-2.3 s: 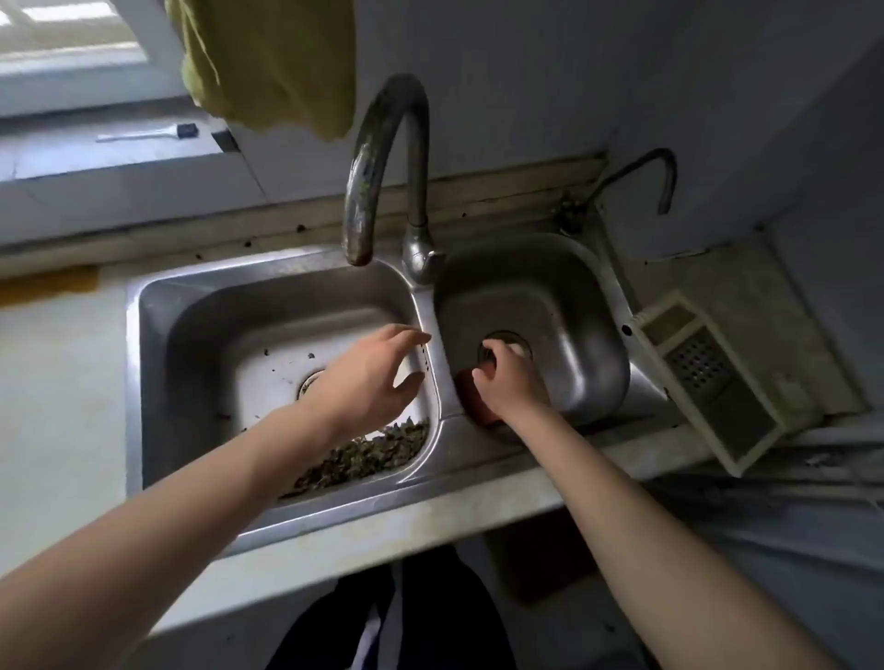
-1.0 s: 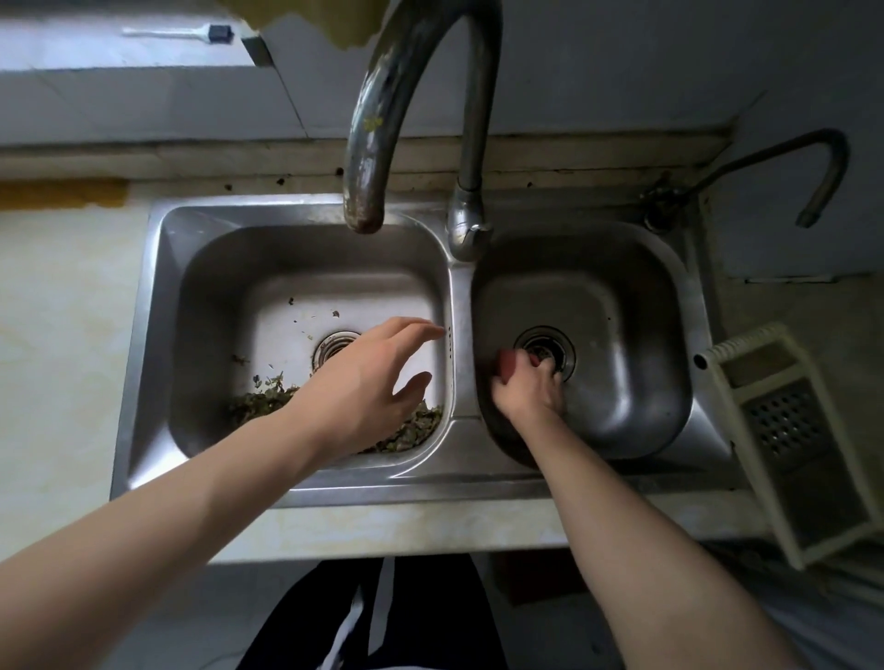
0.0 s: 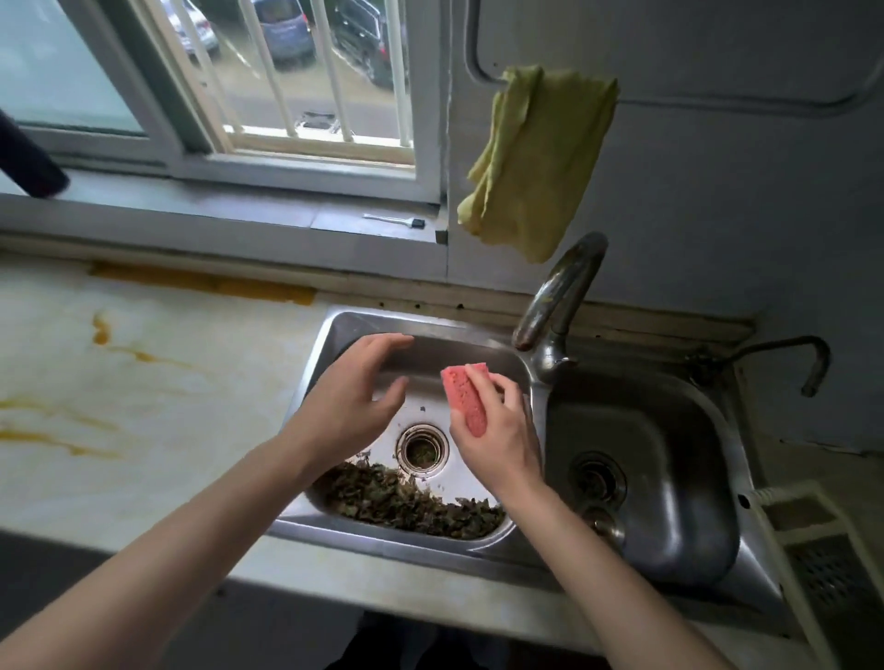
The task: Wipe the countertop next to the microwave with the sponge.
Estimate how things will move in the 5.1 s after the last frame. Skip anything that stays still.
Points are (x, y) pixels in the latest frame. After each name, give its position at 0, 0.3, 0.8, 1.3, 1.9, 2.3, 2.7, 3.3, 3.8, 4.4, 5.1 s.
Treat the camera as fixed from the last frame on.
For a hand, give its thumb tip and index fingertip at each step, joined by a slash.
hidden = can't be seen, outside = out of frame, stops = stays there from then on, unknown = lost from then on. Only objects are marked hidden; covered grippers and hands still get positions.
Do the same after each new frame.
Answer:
pink-red sponge: (466, 397) (354, 374) (38, 342) outside outside outside outside outside outside outside outside
left hand: (404, 380)/(412, 335) (304, 365)/(308, 319) outside outside outside outside outside outside outside outside outside
right hand: (457, 410)/(471, 365) (353, 392)/(363, 335) (73, 363)/(77, 290) outside outside outside outside outside outside outside outside

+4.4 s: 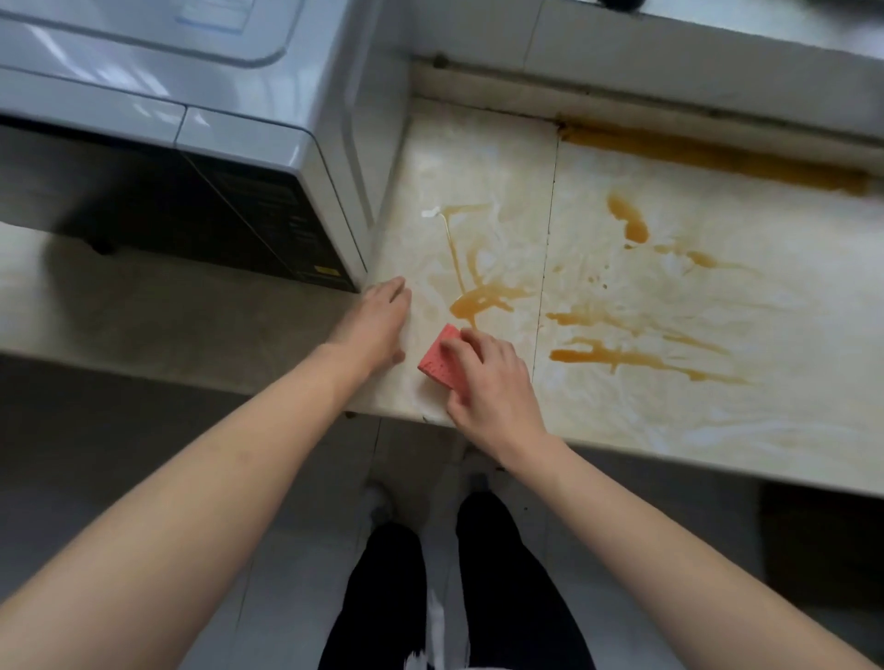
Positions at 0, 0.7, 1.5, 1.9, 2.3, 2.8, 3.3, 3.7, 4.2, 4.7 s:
pink-red sponge: (450, 362) (442, 362) (448, 253) (449, 203) (455, 256) (476, 354) (490, 306) (493, 223) (484, 164) (491, 235)
left hand: (398, 353)/(403, 283) (383, 330)/(400, 297) (394, 301)/(408, 270) (382, 315)/(401, 277) (394, 292)/(409, 262) (415, 273)/(436, 251) (418, 258)/(438, 234) (432, 238)/(439, 218) (427, 235)/(443, 216) (427, 238)/(443, 205)
right hand: (460, 394)/(450, 342) (462, 397)/(436, 355) (468, 286)/(443, 244) (470, 235)/(444, 197) (472, 288)/(450, 250) (485, 392)/(468, 348) (501, 330)/(484, 296) (504, 248)/(487, 215) (497, 192)/(478, 157) (504, 261)/(489, 228)

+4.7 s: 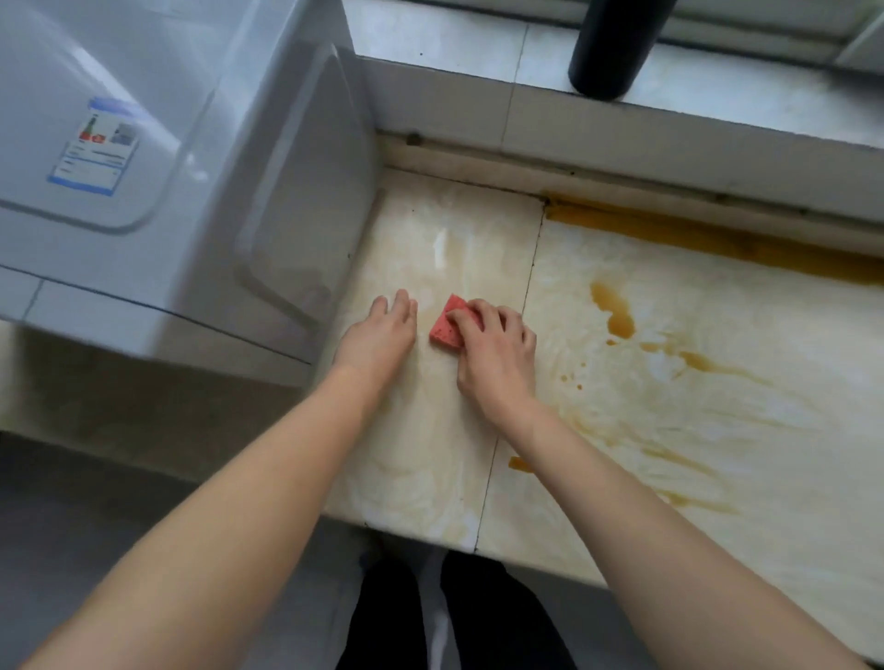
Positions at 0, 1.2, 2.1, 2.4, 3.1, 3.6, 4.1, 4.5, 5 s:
pink-red sponge: (459, 325) (507, 462) (548, 352) (556, 315) (562, 268) (557, 358) (553, 436) (555, 485) (569, 462)
left hand: (388, 327)/(410, 289) (445, 432)/(442, 396) (487, 356)/(484, 273) (481, 357)/(487, 274) (472, 351)/(486, 269) (481, 352)/(471, 314) (488, 432)/(486, 384) (479, 445)/(488, 408) (501, 409)/(503, 355)
right hand: (471, 355)/(457, 317) (514, 498)/(497, 449) (555, 386)/(534, 335) (559, 350)/(542, 298) (560, 299)/(546, 258) (562, 393)/(544, 349) (559, 470)/(539, 423) (562, 514)/(541, 468) (576, 497)/(553, 451)

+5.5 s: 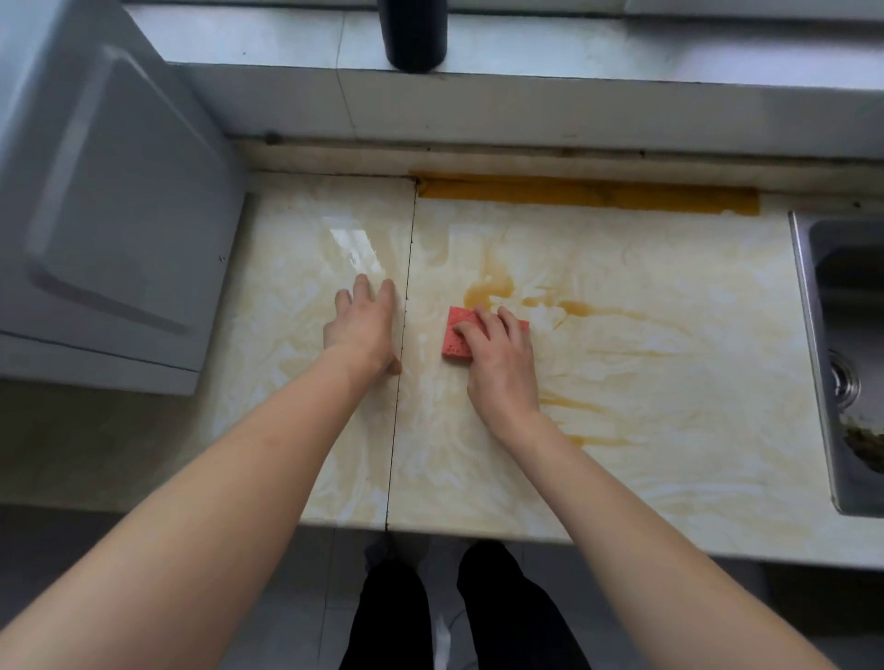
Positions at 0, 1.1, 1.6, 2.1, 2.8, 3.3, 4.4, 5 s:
pink-red sponge: (481, 336) (492, 274) (496, 368) (499, 435) (512, 422) (531, 332) (538, 322) (545, 457)
left hand: (396, 374)/(386, 296) (380, 354)/(384, 254) (381, 373)/(401, 317) (402, 422)/(421, 380) (421, 383)/(446, 327) (428, 373)/(459, 290) (423, 385)/(459, 287) (442, 420)/(444, 409)
right hand: (489, 364)/(465, 326) (491, 298)/(477, 268) (495, 399)/(481, 363) (492, 466)/(481, 425) (507, 450)/(496, 414) (529, 350)/(512, 326) (533, 348)/(521, 314) (543, 487)/(527, 444)

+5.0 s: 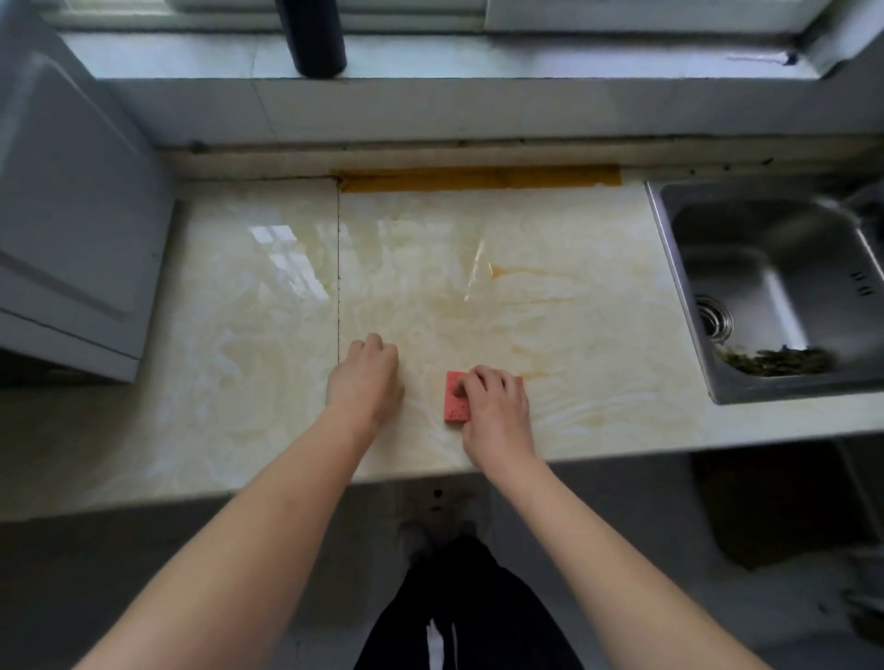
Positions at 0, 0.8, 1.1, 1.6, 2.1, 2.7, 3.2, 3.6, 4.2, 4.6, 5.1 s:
pink-red sponge: (478, 397) (504, 351) (506, 300) (492, 226) (504, 246) (531, 362) (545, 417) (548, 413) (564, 312) (547, 248) (542, 220)
left hand: (382, 376)/(383, 367) (402, 360)/(417, 287) (408, 355)/(435, 262) (411, 361)/(436, 260) (409, 358)/(437, 257) (404, 352)/(426, 322) (451, 383)/(451, 350) (474, 367)/(485, 313) (475, 335)/(493, 237) stops
right hand: (479, 423)/(461, 388) (502, 377)/(490, 343) (506, 322)/(489, 295) (495, 247)/(480, 224) (504, 268)/(487, 243) (533, 392)/(515, 358) (543, 445)/(527, 410) (548, 436)/(536, 410) (563, 333)/(549, 308) (540, 265)/(531, 244) (536, 238)/(529, 219)

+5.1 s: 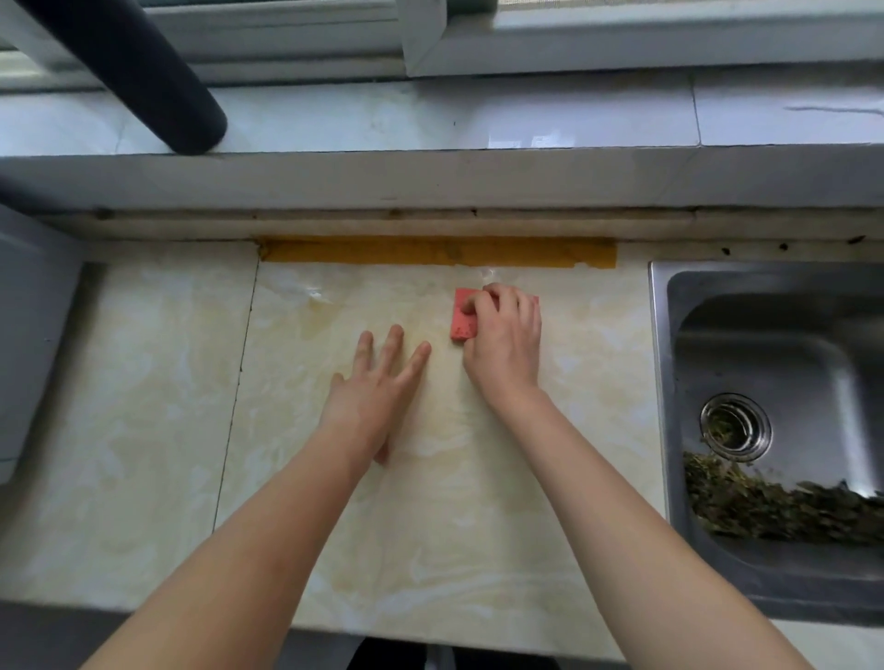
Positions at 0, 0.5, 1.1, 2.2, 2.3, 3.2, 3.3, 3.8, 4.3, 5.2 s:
pink-red sponge: (489, 315) (498, 440) (497, 606) (576, 427) (572, 401) (545, 316) (537, 325) (527, 432) (509, 526) (532, 505)
left hand: (379, 453)/(421, 336) (375, 442)/(407, 361) (405, 528)/(418, 499) (441, 458)/(460, 354) (438, 445)/(459, 352) (432, 446)/(454, 348) (433, 451)/(453, 348) (437, 459)/(451, 364) (416, 480)/(424, 448) (398, 506)/(414, 481)
right hand: (479, 338)/(472, 312) (488, 474)/(481, 429) (486, 640)/(477, 589) (573, 453)/(555, 416) (568, 428)/(551, 392) (543, 339)/(535, 309) (541, 351)/(526, 318) (530, 467)/(513, 422) (506, 553)/(496, 506) (549, 507)/(555, 470)

